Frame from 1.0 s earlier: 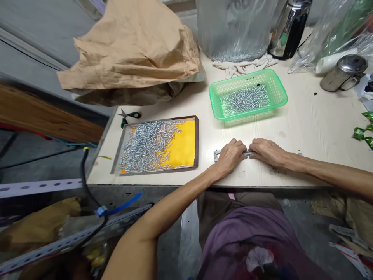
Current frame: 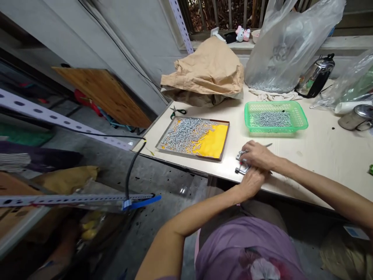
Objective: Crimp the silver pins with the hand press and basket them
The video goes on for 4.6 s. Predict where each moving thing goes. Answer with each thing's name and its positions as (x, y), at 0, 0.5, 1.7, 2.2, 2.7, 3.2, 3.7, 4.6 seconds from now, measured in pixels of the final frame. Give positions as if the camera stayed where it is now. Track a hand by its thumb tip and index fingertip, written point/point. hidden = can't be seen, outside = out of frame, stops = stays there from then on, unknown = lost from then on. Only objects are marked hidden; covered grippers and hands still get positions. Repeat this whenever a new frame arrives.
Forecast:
silver hand press pliers: (247, 161) (249, 162) (250, 160) (250, 163) (250, 164) (252, 163) (256, 164) (248, 164)
small silver pin: (240, 164) (244, 135) hidden hidden hidden hidden hidden hidden
left hand: (265, 176)/(269, 172) (212, 134)/(214, 134) (241, 167)/(238, 170) (241, 175)/(235, 173) (241, 174)/(237, 175) (247, 171)/(245, 165) (259, 172)/(262, 161) (264, 175)/(268, 168)
right hand: (245, 160)/(243, 161) (245, 134)/(242, 137) (263, 169)/(259, 174) (262, 172)/(259, 176) (258, 174)/(256, 150) (259, 167)/(256, 156) (264, 174)/(263, 163) (265, 163)/(264, 156)

